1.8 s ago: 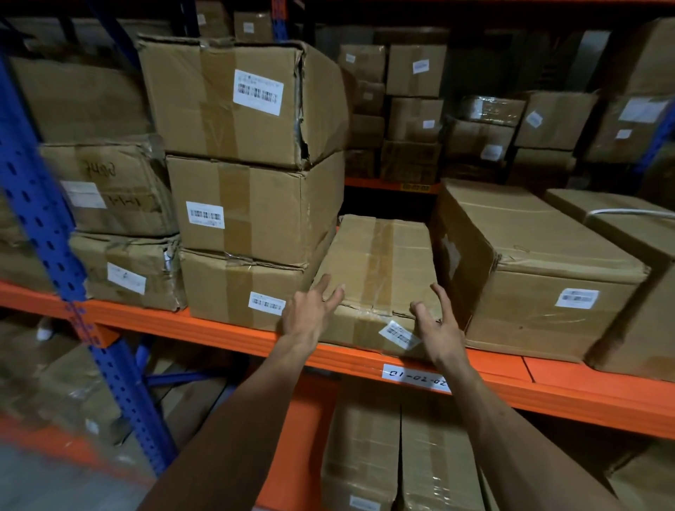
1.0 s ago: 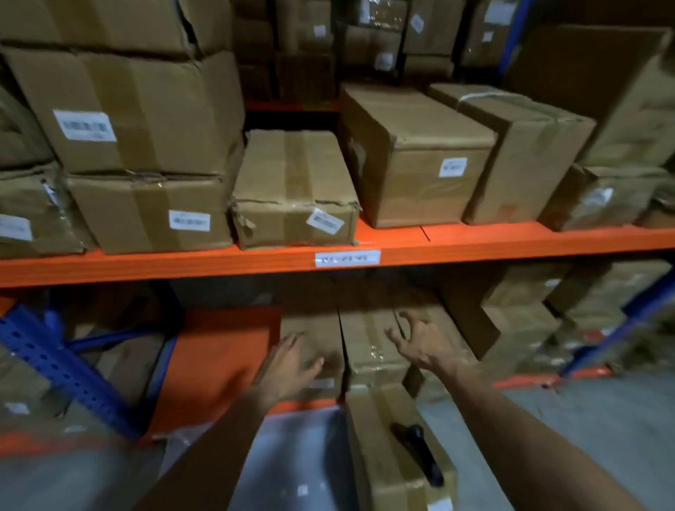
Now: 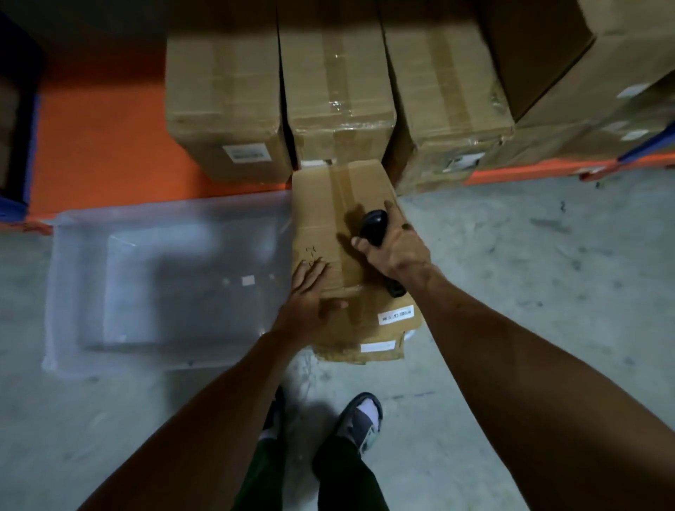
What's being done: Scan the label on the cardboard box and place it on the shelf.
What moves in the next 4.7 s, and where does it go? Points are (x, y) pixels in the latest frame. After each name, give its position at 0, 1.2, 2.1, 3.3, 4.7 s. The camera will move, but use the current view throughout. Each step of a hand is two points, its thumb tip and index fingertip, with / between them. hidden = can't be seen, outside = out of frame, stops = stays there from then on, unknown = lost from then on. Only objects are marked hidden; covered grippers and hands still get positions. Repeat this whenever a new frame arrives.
taped cardboard box with barcode label: (346, 248) (356, 260) (331, 260) (298, 262) (259, 259)
black handheld barcode scanner: (378, 237) (420, 357) (424, 347) (376, 296) hidden
left hand: (350, 295)/(327, 264) (341, 304)/(332, 266) (290, 312)/(290, 270) (249, 318)/(248, 277) (210, 260)/(204, 245)
right hand: (354, 240)/(391, 202) (401, 358)/(427, 336) (401, 356)/(433, 330) (356, 284)/(394, 270) (305, 274)/(323, 248)

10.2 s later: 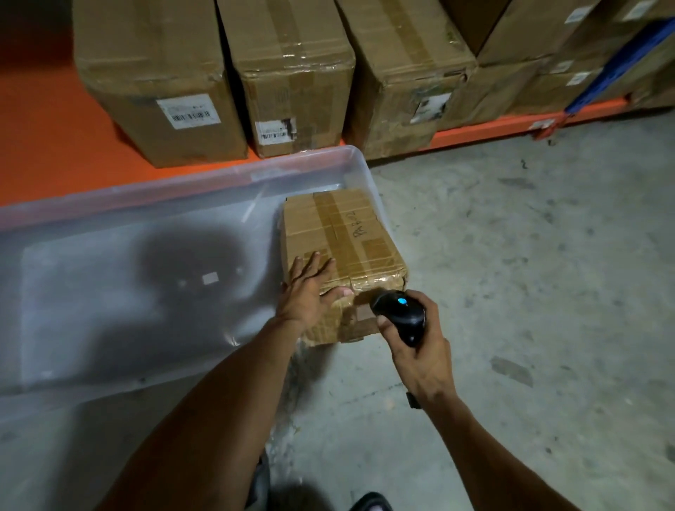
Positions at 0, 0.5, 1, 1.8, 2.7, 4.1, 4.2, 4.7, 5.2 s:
small worn cardboard box with shiny tape: (340, 263) (343, 272) (342, 281) (327, 216) (311, 182) (331, 203) (328, 202) (338, 216) (337, 249)
black handheld barcode scanner: (402, 318) (404, 352) (367, 408) (335, 411) (312, 286) (316, 302) stops
left hand: (347, 287)/(332, 257) (339, 288)/(328, 268) (345, 319)/(346, 285) (305, 267)/(326, 242) (288, 205)/(310, 179) (322, 215)/(302, 180) (316, 196)/(275, 155) (313, 197)/(285, 171) (292, 227)/(294, 222)
right hand: (381, 323)/(405, 294) (388, 345)/(409, 316) (373, 352)/(392, 332) (338, 345)/(357, 319) (302, 259)/(322, 242) (350, 167)/(392, 134) (351, 174)/(388, 138) (346, 187)/(380, 168) (380, 220)/(381, 220)

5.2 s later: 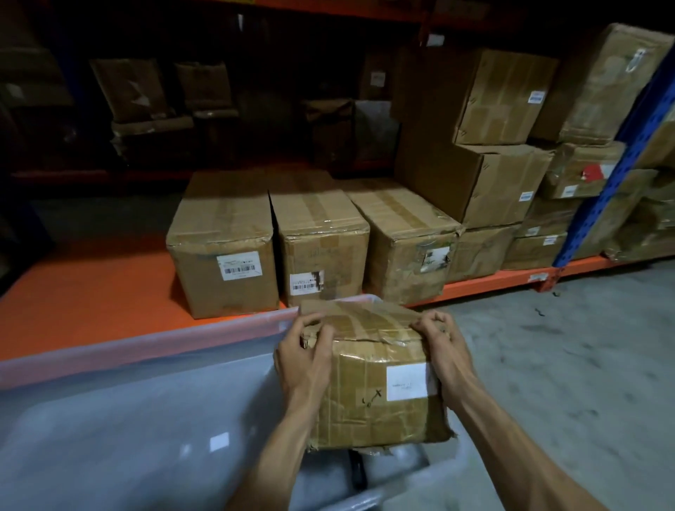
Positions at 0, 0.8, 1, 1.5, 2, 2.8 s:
small worn cardboard box with shiny tape: (371, 374) hidden hidden hidden hidden outside

